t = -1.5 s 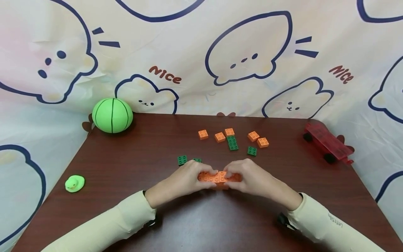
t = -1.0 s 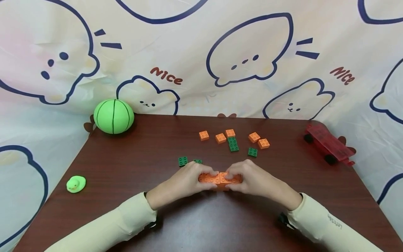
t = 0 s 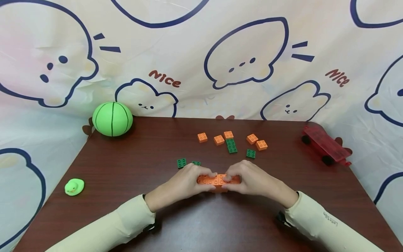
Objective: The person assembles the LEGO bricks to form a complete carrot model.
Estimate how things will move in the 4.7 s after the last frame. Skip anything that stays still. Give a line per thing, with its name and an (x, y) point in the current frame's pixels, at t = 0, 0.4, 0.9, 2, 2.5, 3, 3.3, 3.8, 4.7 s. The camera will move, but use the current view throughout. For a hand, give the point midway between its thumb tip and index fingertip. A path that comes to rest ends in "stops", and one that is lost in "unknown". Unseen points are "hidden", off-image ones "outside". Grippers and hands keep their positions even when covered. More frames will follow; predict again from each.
small orange square brick: (202, 137) (202, 137) (202, 137) (202, 138) (205, 142) (205, 174) stops
left hand: (211, 183) (212, 183) (212, 183) (202, 140) (205, 142) (206, 176) stops

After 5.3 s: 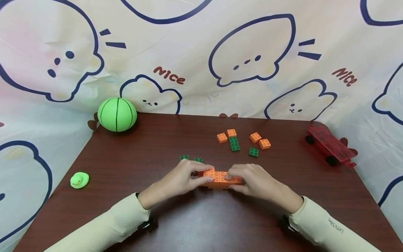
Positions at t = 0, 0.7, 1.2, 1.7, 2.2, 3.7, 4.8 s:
small orange square brick: (265, 143) (265, 143) (265, 143) (265, 143) (265, 143) (247, 152) (221, 173)
right hand: (224, 185) (224, 186) (224, 187) (225, 185) (225, 187) (243, 157) (219, 183)

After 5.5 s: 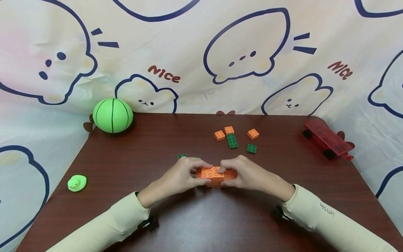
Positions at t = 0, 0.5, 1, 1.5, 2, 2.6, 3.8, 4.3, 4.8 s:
small orange square brick: (253, 134) (253, 134) (253, 134) (253, 134) (252, 134) (242, 150) (230, 171) stops
right hand: (217, 181) (218, 182) (217, 182) (225, 173) (249, 134) (238, 154) (229, 181) stops

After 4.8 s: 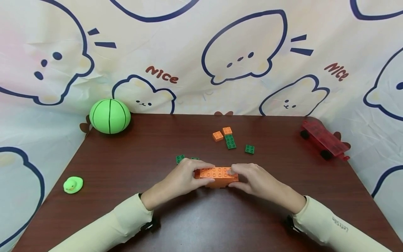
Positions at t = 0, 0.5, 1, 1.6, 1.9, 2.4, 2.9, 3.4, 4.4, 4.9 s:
small orange square brick: (218, 136) (218, 136) (218, 136) (219, 137) (213, 144) (209, 151) (207, 168) stops
left hand: (211, 174) (211, 174) (211, 173) (213, 139) (208, 148) (208, 153) (206, 171) (206, 171) (210, 169) (210, 170)

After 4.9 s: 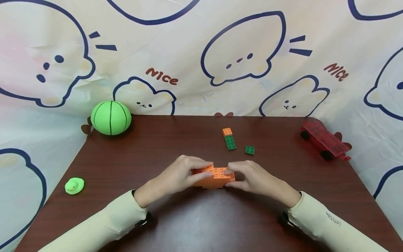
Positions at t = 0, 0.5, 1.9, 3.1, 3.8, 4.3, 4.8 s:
small orange square brick: (227, 132) (227, 132) (224, 132) (218, 168) stops
right hand: (224, 182) (223, 182) (221, 132) (215, 175) (217, 178) stops

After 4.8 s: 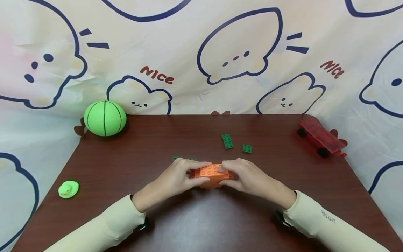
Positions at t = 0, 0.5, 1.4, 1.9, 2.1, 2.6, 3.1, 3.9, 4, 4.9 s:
small green square brick: (247, 148) (247, 148) (247, 148) (247, 148) (247, 148) (247, 148) (247, 149) (226, 170) stops
right hand: (218, 181) (217, 181) (216, 179) (216, 178) (217, 177) (219, 181) (242, 151) (221, 175) (220, 175) (216, 177)

